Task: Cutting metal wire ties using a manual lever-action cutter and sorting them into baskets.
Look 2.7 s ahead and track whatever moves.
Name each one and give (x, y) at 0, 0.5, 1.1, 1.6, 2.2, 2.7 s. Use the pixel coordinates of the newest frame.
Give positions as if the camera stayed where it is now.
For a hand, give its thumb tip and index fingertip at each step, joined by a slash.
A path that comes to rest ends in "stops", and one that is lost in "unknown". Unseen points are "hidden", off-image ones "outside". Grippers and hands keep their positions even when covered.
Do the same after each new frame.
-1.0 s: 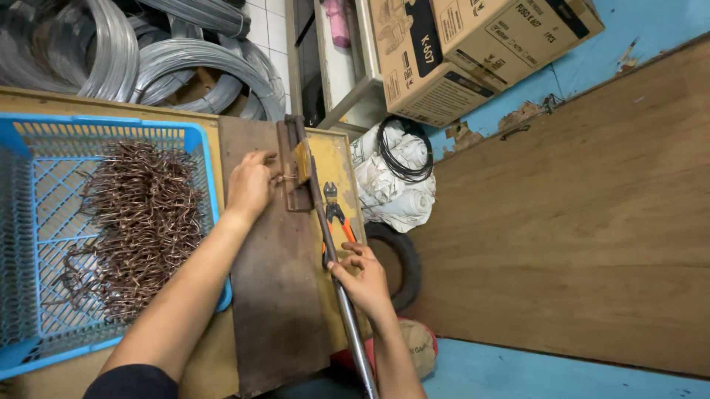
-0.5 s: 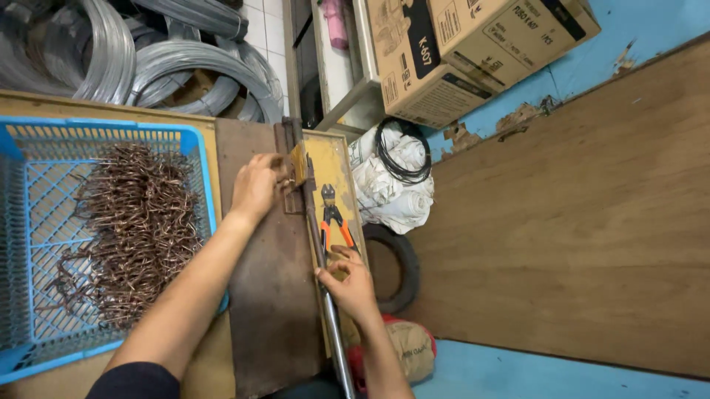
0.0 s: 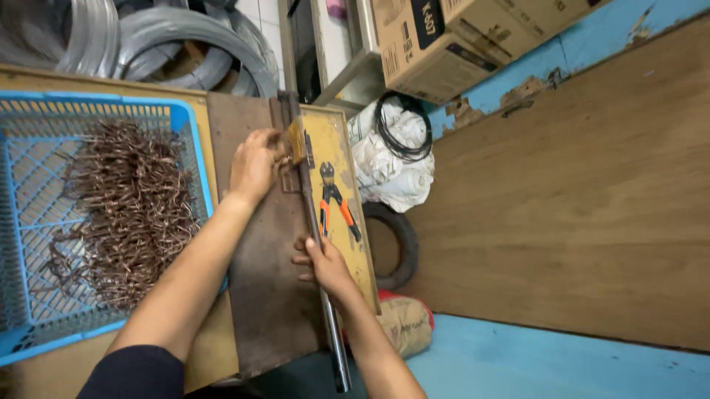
left hand: (280, 158)/(281, 151) (284, 159)/(285, 157) (289, 155)/(290, 152) (290, 156)/(283, 142) (285, 156)/(285, 152) (295, 159)/(288, 167)
right hand: (309, 240)/(305, 238) (318, 216)/(305, 257) (313, 221)/(298, 263) (312, 224)/(299, 261) (313, 223)/(301, 262) (310, 244)/(322, 252)

